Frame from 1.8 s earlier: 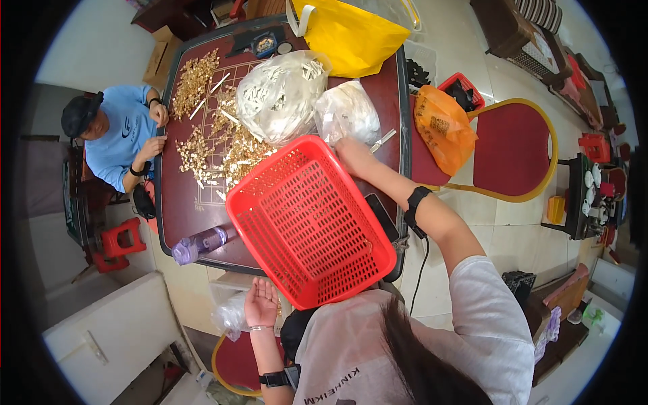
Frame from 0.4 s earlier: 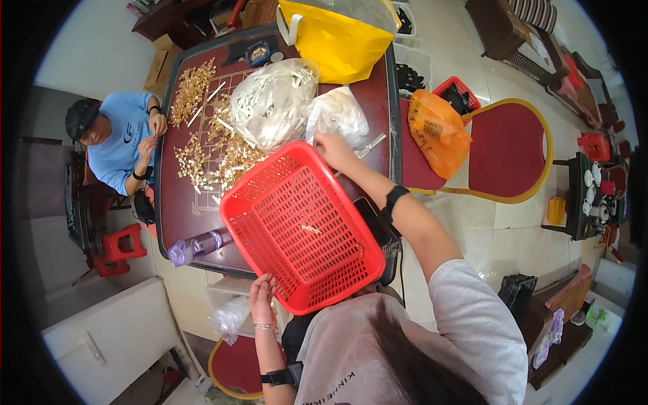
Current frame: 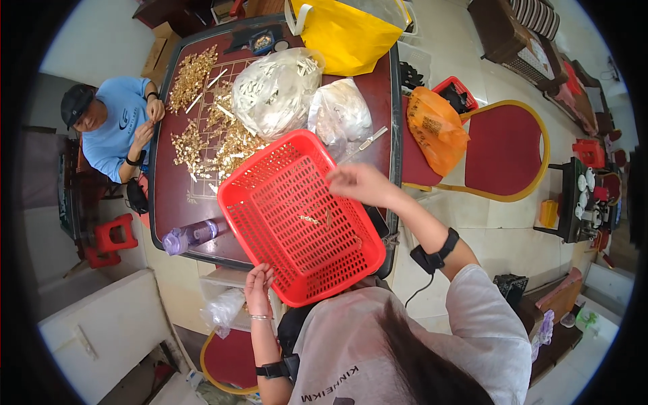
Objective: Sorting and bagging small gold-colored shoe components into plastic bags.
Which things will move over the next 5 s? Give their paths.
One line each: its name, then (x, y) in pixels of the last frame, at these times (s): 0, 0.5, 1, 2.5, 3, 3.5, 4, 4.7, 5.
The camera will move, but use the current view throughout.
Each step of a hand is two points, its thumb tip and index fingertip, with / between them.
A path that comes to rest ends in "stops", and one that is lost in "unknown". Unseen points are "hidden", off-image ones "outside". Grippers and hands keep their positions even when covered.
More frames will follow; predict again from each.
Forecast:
red plastic basket: (301, 219) (319, 211) (294, 214) (311, 206) (311, 205) (311, 207) (311, 202) stops
small gold shoe components: (309, 219) (309, 219) (309, 219) (309, 219) (309, 219) (309, 219) (309, 219) (328, 207) (372, 219)
small gold shoe components: hidden hidden hidden hidden hidden hidden hidden (417, 142) (415, 211)
small clear plastic bag with white contents: (340, 114) hidden hidden (349, 88) (351, 87) (352, 87) (349, 85) (352, 91) (352, 91)
left hand: (259, 272)/(263, 265) (280, 251)/(280, 245) (269, 271)/(273, 264) (291, 275)/(295, 267) (288, 275)/(293, 266) (287, 275)/(293, 268) (331, 252)/(328, 243) (327, 211)/(324, 203) (367, 218)/(363, 211)
right hand: (335, 181)/(331, 177) (200, 284)/(203, 280) (239, 354)/(240, 349) (355, 113)/(346, 104) (345, 105)/(347, 103) (349, 114)/(342, 108) (351, 112)/(353, 108) (414, 127)/(411, 130) (406, 190)/(402, 190)

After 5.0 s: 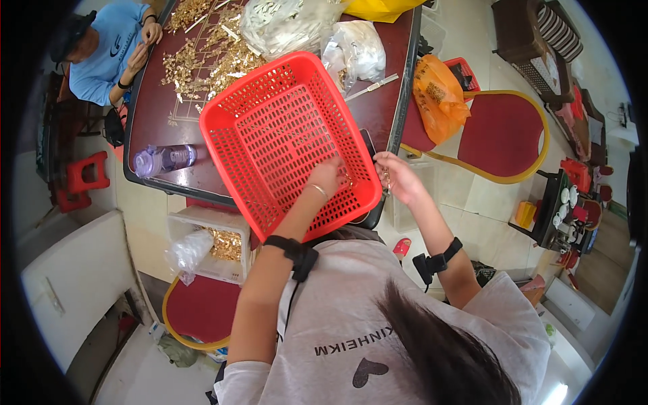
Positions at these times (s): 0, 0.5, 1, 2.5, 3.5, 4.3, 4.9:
yellow insulated bag: (383, 9) (383, 9) (383, 9) (383, 9) (383, 9) (383, 9) outside
small gold shoe components: (343, 179) (329, 188) (284, 228) (220, 284) hidden hidden hidden
left hand: (339, 177)/(335, 170) (331, 174)/(333, 178) (260, 221)/(265, 223) (209, 282)/(210, 277) (236, 291)/(238, 284) (239, 263)/(245, 252) (252, 285)/(253, 277)
right hand: (380, 158)/(377, 157) (372, 158)/(365, 156) (338, 165)/(343, 158) (375, 160)/(371, 156) (279, 207)/(273, 201) (366, 223)/(364, 210) (413, 2)/outside

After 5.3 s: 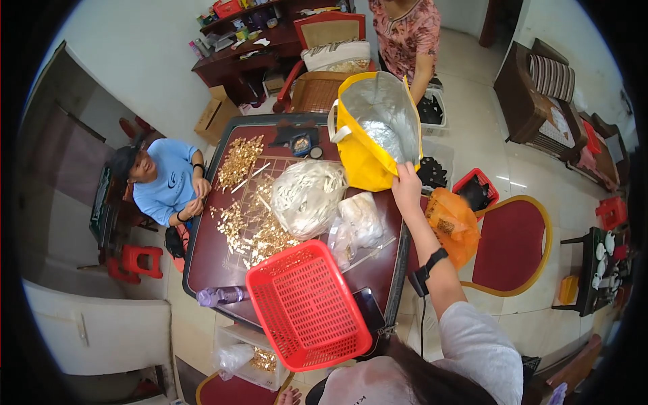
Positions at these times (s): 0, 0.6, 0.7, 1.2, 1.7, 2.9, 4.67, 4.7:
yellow insulated bag: (377, 132) (295, 206) (238, 286) outside outside (147, 363) (170, 135) (172, 132)
left hand: (286, 390)/(289, 386) (287, 377)/(277, 362) (264, 404)/(252, 373) outside unknown
right hand: (398, 176)/(399, 169) (379, 309)/(368, 313) (357, 368)/(343, 376) outside outside (152, 377)/(146, 373) (126, 172)/(126, 169) (126, 170)/(127, 167)

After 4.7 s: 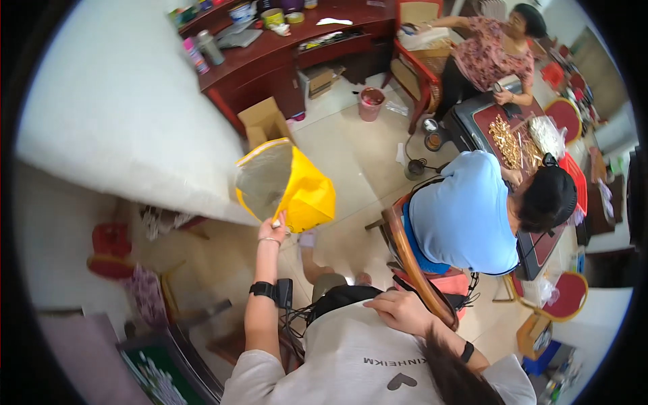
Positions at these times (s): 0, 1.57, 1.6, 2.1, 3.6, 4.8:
yellow insulated bag: (286, 188) (270, 133) stops
left hand: (272, 219)/(279, 213) (378, 314)/(377, 313) (392, 333)/(392, 331) (456, 392)/(452, 391) (568, 330)/(566, 327) (596, 241)/(592, 238)
right hand: (380, 310)/(369, 306) (405, 381)/(410, 375) (408, 389)/(413, 384) outside (558, 376)/(559, 373) (602, 244)/(601, 243)

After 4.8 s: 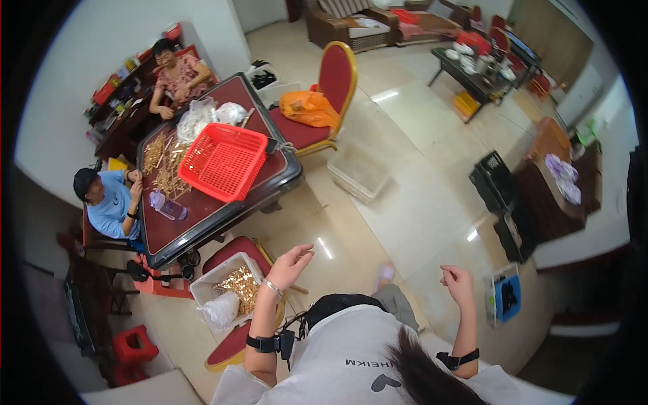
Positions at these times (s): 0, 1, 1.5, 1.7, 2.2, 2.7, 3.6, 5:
stack of dark leather pieces: hidden (182, 110) (182, 110) (182, 110) (182, 110) (184, 117) (213, 49) (460, 66)
left hand: (309, 256)/(308, 247) (251, 191)/(249, 193) (294, 149)/(301, 158) (282, 140)/(294, 152) (243, 135)/(256, 148) (236, 144)/(248, 157) (250, 167)/(255, 178) (415, 103)/(409, 107)
right hand: (445, 271)/(441, 267) (256, 79)/(254, 82) (202, 93)/(201, 96) (198, 108)/(197, 109) (186, 120)/(178, 115) (191, 119)/(183, 113) (207, 46)/(203, 49) (458, 69)/(454, 68)

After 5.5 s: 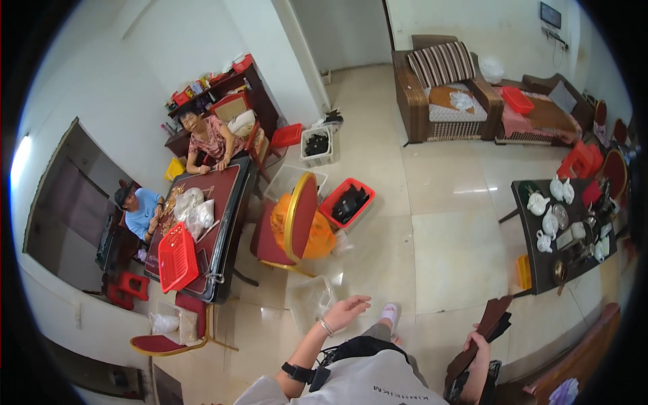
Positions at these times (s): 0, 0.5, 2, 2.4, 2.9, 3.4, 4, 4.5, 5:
stack of dark leather pieces: (481, 336) (462, 210) (325, 87) (308, 90) (286, 102) (267, 94) (258, 96) (233, 106) hidden
left hand: (365, 306)/(369, 300) (312, 217)/(306, 213) (326, 77)/(328, 78) (301, 79)/(300, 84) (283, 93)/(280, 98) (261, 169)/(261, 180) (249, 138)/(249, 145) (235, 96)/(233, 100) (236, 66)/(234, 66)
right hand: (475, 333)/(476, 325) (458, 215)/(456, 211) (339, 79)/(332, 75) (315, 81)/(311, 87) (287, 93)/(285, 100) (265, 90)/(265, 94) (254, 95)/(255, 97) (248, 98)/(250, 97) (272, 116)/(272, 120)

